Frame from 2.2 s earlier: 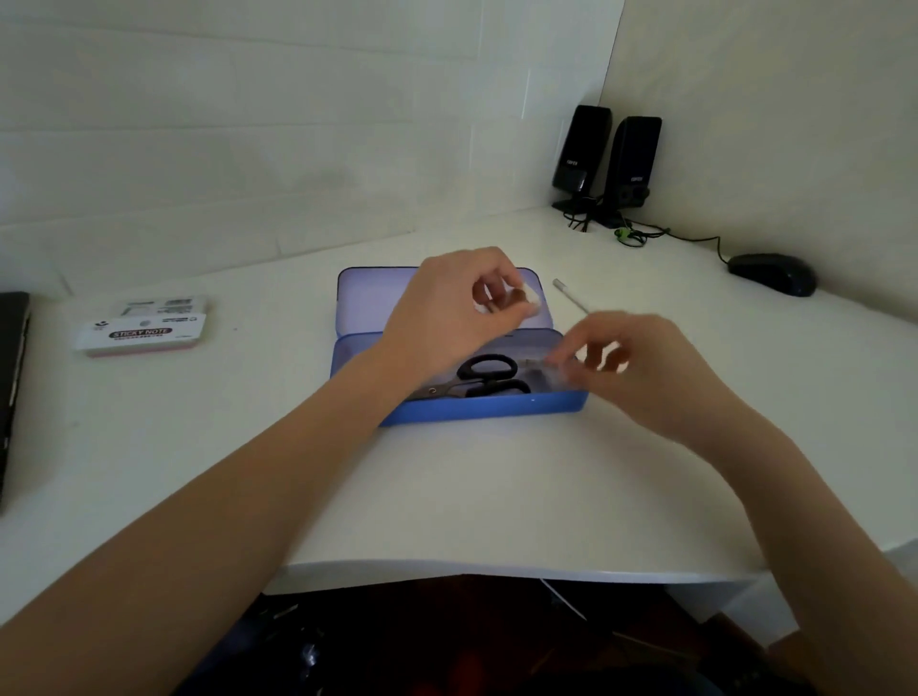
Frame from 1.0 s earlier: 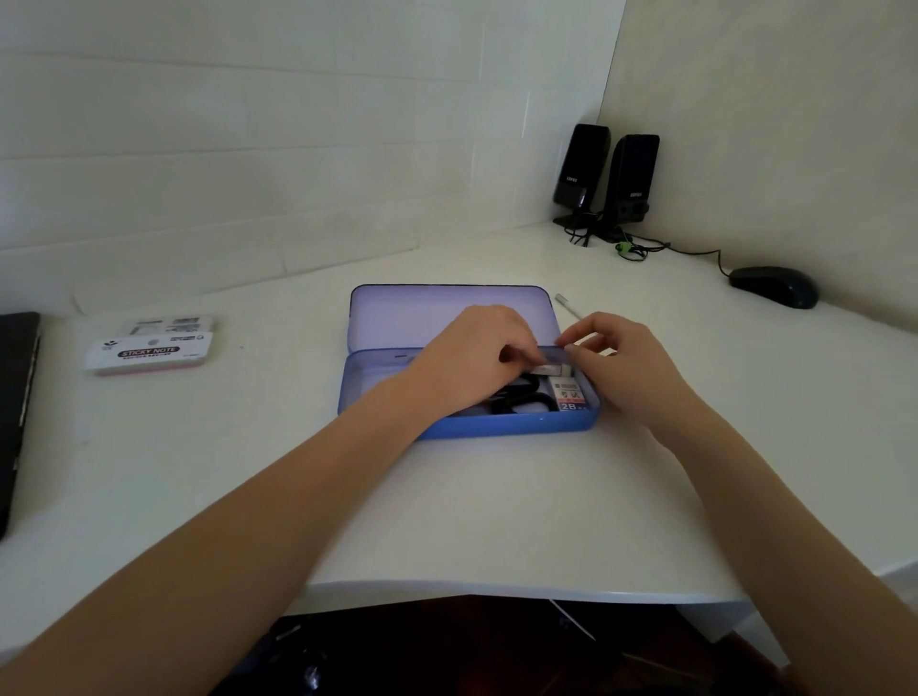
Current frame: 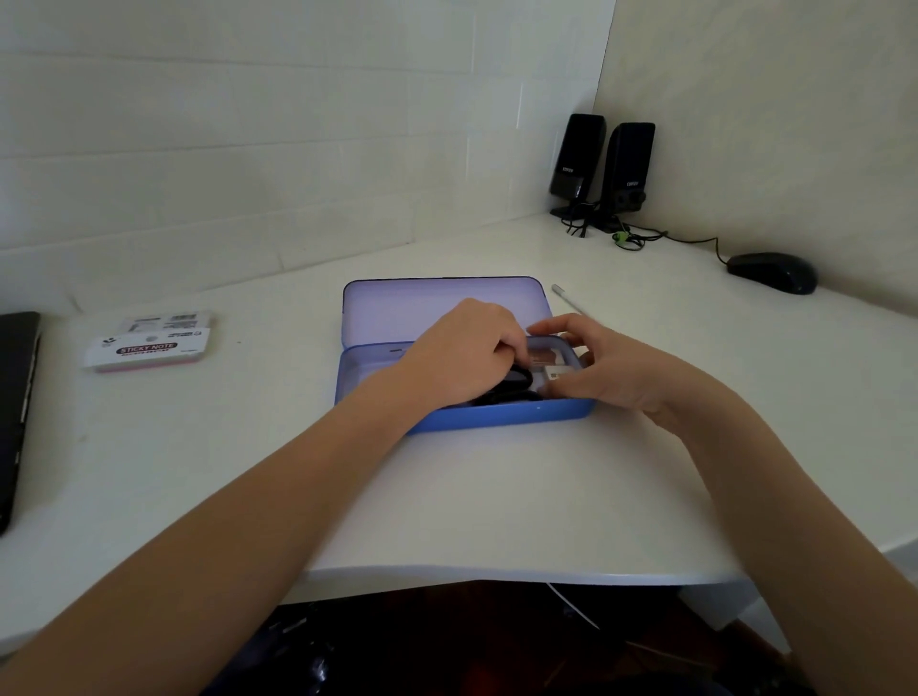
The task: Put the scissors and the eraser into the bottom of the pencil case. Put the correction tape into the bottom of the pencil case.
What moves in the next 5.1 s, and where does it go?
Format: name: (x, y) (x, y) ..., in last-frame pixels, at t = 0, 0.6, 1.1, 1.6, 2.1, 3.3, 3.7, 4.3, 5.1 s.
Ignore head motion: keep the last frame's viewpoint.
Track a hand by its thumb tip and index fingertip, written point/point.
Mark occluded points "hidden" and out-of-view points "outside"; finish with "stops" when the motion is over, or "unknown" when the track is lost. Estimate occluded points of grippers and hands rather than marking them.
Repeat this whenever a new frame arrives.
blue tin pencil case: (459, 370) (459, 370) (459, 370) (459, 370) (459, 370) (459, 370) (459, 370) (399, 359) (292, 327)
small brown and white correction tape: (539, 357) (346, 303) stops
black-handled scissors: (498, 389) (493, 389) (458, 395) stops
white sticky note packs: (149, 343) (149, 343) (149, 343) (149, 343) (215, 322) (418, 376) (424, 378) (186, 349) (186, 349)
slim white pen: (579, 309) (579, 309) (579, 309) (556, 318) (564, 321) (585, 335) (587, 336) (584, 310) (536, 287)
blue tray of pens and pencils: hidden hidden hidden hidden hidden hidden hidden (510, 296) (489, 306)
left hand: (496, 343)/(524, 363) (494, 344)/(528, 363) (381, 322)/(424, 318) (232, 324)/(231, 295) (233, 325)/(224, 311) (453, 385)/(449, 349) (429, 380)/(434, 339) (380, 385)/(356, 358) (272, 333)/(223, 319)
right hand: (532, 387)/(524, 333) (602, 308)/(595, 306) (599, 331)/(586, 320) (565, 321)/(549, 311) (581, 322)/(559, 311) (586, 343)/(569, 318) (579, 342)/(567, 320) (623, 342)/(600, 298) (550, 329)/(558, 332)

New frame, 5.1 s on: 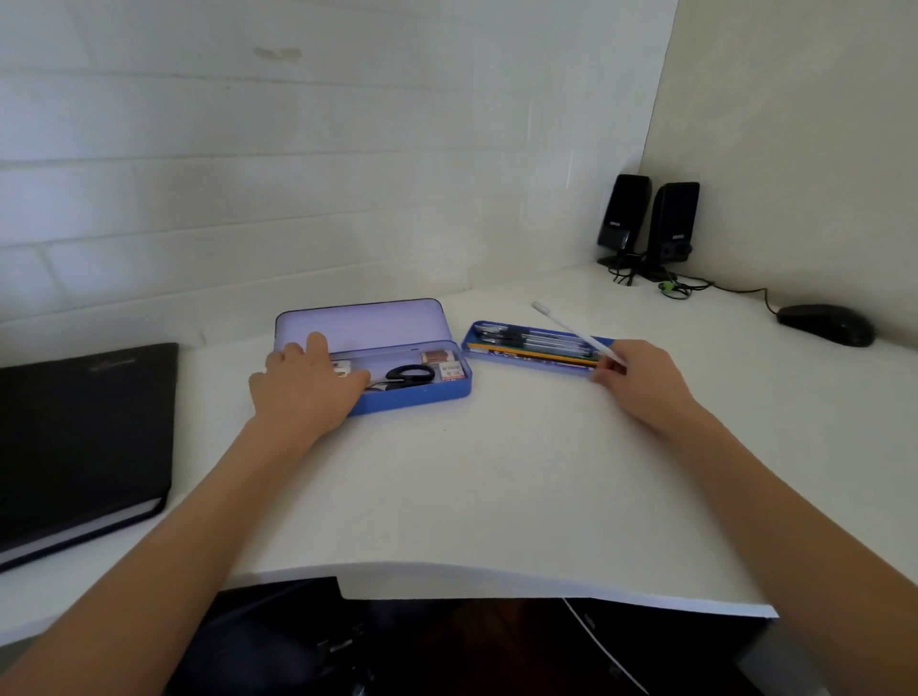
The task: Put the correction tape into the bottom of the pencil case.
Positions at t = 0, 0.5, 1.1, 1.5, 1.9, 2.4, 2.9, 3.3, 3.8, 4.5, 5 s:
slim white pen: (581, 334) (600, 383) (488, 420) (477, 426) (492, 429) stops
blue tray of pens and pencils: (538, 349) (524, 415) (489, 416) (485, 416) (494, 417) stops
left hand: (353, 366)/(316, 353) (369, 350)/(340, 347) (447, 385)/(462, 379) (473, 402)/(485, 381) (480, 424)/(493, 390) (466, 405)/(491, 381) (443, 400)/(454, 392) (408, 394)/(424, 379) (400, 388)/(421, 390) (419, 410)/(428, 405) (427, 406)/(437, 400)
right hand: (594, 372)/(602, 375) (604, 429)/(616, 429) (526, 411)/(492, 405) (501, 412)/(480, 412) (534, 393)/(497, 393) (547, 388)/(534, 370) (529, 404)/(526, 407) (559, 389)/(539, 392) (545, 396)/(550, 399) (538, 411)/(547, 411) (536, 411)/(545, 409)

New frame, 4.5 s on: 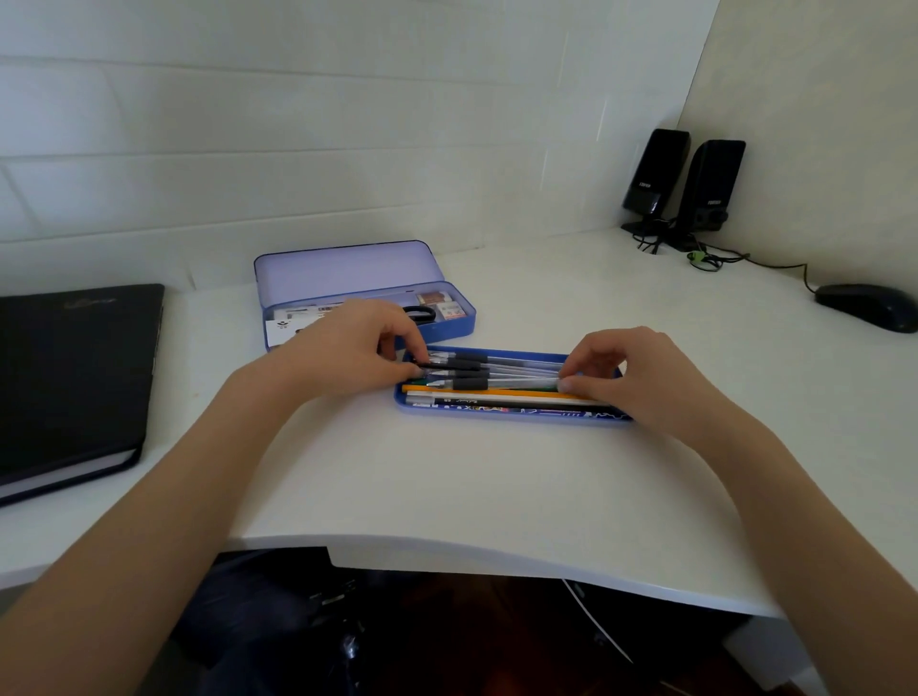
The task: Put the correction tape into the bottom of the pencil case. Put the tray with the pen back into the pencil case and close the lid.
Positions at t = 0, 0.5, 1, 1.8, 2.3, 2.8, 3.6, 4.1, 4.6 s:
blue tin pencil case: (363, 306) (363, 306) (363, 306) (363, 306) (360, 308) (497, 374) (497, 372) (497, 372) (521, 390)
blue tray of pens and pencils: (509, 386) (509, 386) (509, 386) (509, 386) (512, 344) (506, 362) (493, 370) (487, 371) (522, 398)
clear click pen with black grip: (502, 385) (495, 378) (495, 375) (498, 344) (498, 344) (498, 344) (498, 344) (498, 344) (494, 387)
left hand: (423, 373)/(433, 367) (432, 369)/(443, 362) (416, 363)/(422, 364) (380, 294)/(381, 289) (273, 315)/(274, 307) (405, 321)/(413, 303) (403, 341)/(420, 314) (393, 339)/(421, 314) (410, 339)/(432, 331)
right hand: (555, 381)/(564, 382) (552, 381)/(562, 379) (560, 378)/(564, 381) (555, 368)/(562, 315) (540, 397)/(546, 311) (537, 403)/(538, 319) (512, 412)/(517, 332) (501, 405)/(502, 335) (540, 392)/(546, 389)

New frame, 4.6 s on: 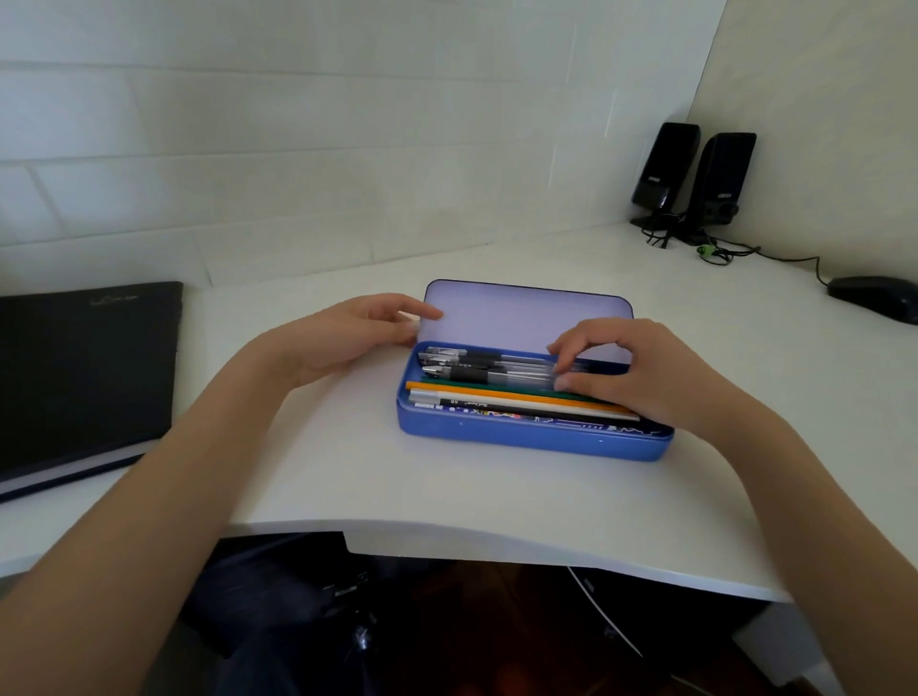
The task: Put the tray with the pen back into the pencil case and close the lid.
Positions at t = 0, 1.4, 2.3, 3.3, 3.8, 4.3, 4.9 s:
left hand: (422, 333)/(443, 325) (453, 351)/(469, 332) (436, 350)/(455, 342) (452, 358)/(456, 344) stops
right hand: (550, 384)/(556, 381) (547, 361)/(558, 348) (574, 356)/(576, 348) (562, 364)/(563, 365) (581, 392)/(571, 388) (572, 380)/(561, 385) (565, 377)/(572, 379)

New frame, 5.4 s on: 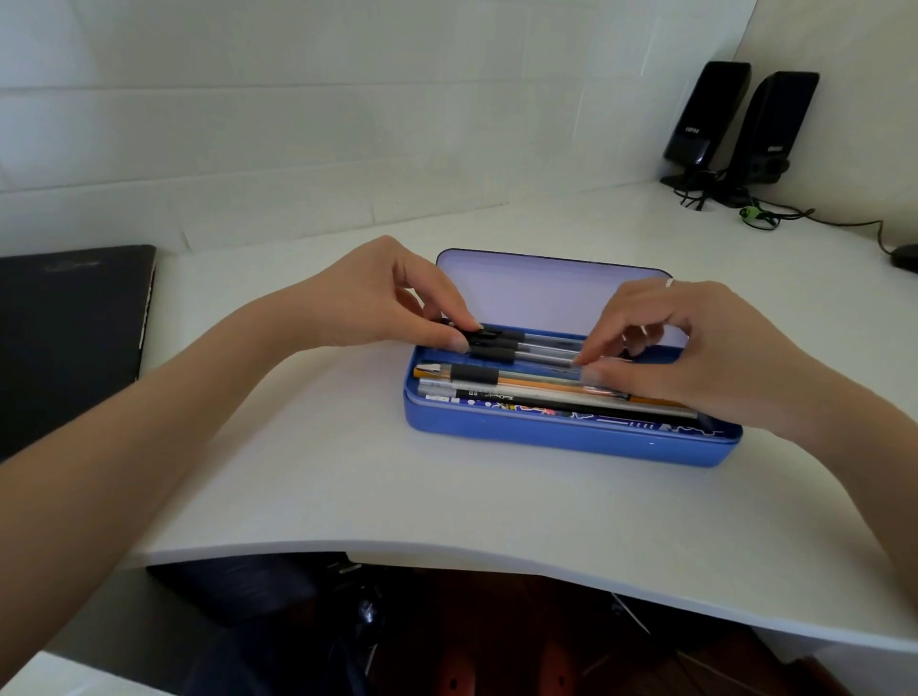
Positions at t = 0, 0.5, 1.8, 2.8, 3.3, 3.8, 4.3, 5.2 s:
clear click pen with black grip: (528, 379) (554, 356) (518, 365) stops
left hand: (473, 345)/(484, 326) (474, 342)/(484, 325) (466, 320)/(468, 326) (452, 350)/(486, 327) (456, 347)/(486, 331) (452, 327)/(472, 332) (448, 363)/(496, 313) (473, 302)/(488, 314)
right hand: (576, 378)/(582, 372) (593, 371)/(590, 369) (584, 352)/(551, 362) (585, 347)/(569, 378) (585, 348)/(570, 376) (588, 343)/(590, 381) (577, 395)/(533, 315) (546, 389)/(536, 290)

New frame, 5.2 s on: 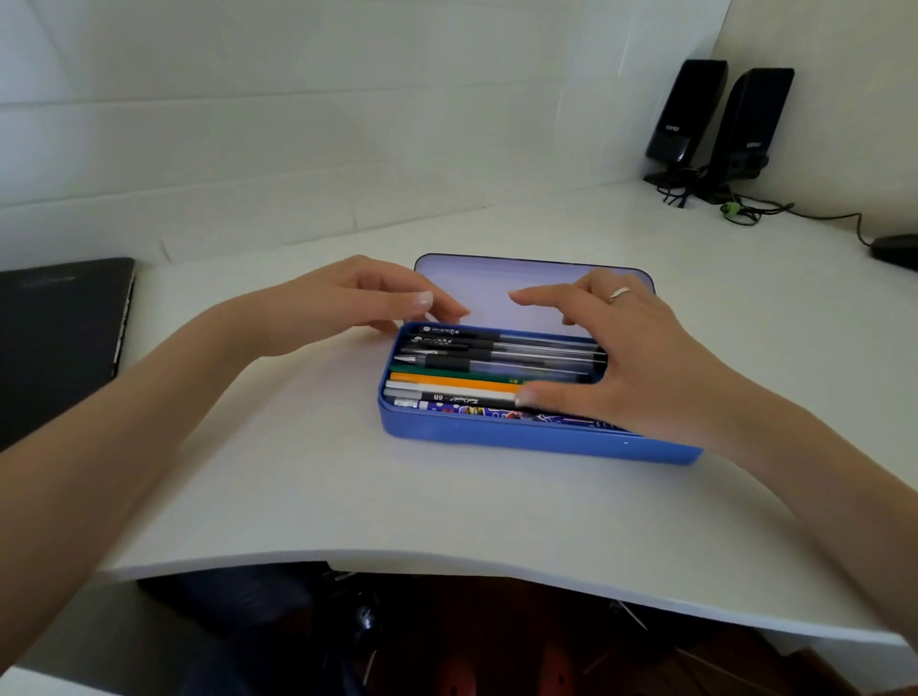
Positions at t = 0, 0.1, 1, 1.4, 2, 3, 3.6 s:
blue tin pencil case: (541, 370) (541, 370) (547, 369) (541, 393) (538, 392) (244, 261) (246, 250)
left hand: (444, 307)/(464, 318) (421, 273)/(439, 284) (398, 346)/(420, 321) (415, 321)/(439, 310) (467, 318)/(490, 330) (247, 294)/(214, 240) (231, 283)/(217, 227)
right hand: (517, 391)/(510, 292) (557, 307)/(551, 261) (683, 207)/(662, 258) (565, 318)/(542, 322) (552, 334)/(544, 333) (238, 279)/(222, 240) (292, 283)/(275, 253)

